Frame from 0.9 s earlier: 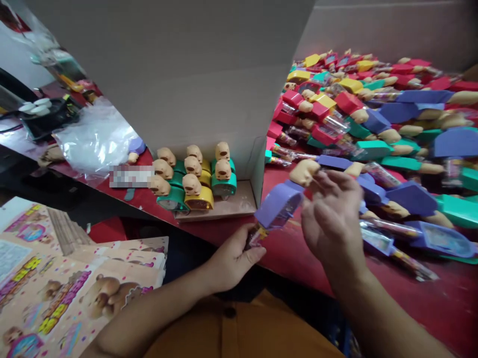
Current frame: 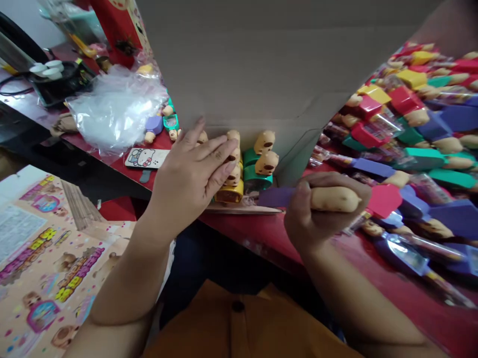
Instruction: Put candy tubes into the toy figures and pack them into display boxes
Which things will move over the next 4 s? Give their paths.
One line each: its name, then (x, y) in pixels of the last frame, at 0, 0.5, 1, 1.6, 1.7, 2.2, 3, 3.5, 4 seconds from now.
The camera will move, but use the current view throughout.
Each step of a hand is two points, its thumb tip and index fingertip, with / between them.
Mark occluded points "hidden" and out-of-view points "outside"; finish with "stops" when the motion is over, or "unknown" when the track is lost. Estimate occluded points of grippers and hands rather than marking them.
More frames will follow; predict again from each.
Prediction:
purple bear-head toy with candy tube: (285, 198) (264, 189) (261, 185) (257, 181) stops
red bear-head toy with candy tube: (383, 201) (383, 201) (374, 183) (418, 203) (411, 158) (313, 156) (277, 147) stops
red bear-head toy with candy tube: hidden hidden hidden hidden hidden hidden hidden (341, 168) (373, 221)
left hand: (231, 164)/(241, 143) (232, 163)/(246, 138) (308, 175)/(307, 163) (363, 244)/(338, 205) (339, 196)/(332, 166) (277, 169)/(310, 118) (267, 155)/(277, 117) (311, 220)/(338, 199) unknown
right hand: (299, 182)/(316, 184) (249, 182)/(265, 178) (349, 182)/(389, 169) outside/(473, 157) outside/(465, 136) (292, 148)/(308, 142) (288, 125)/(290, 114) (319, 195)/(312, 175) (369, 174)/(358, 173)

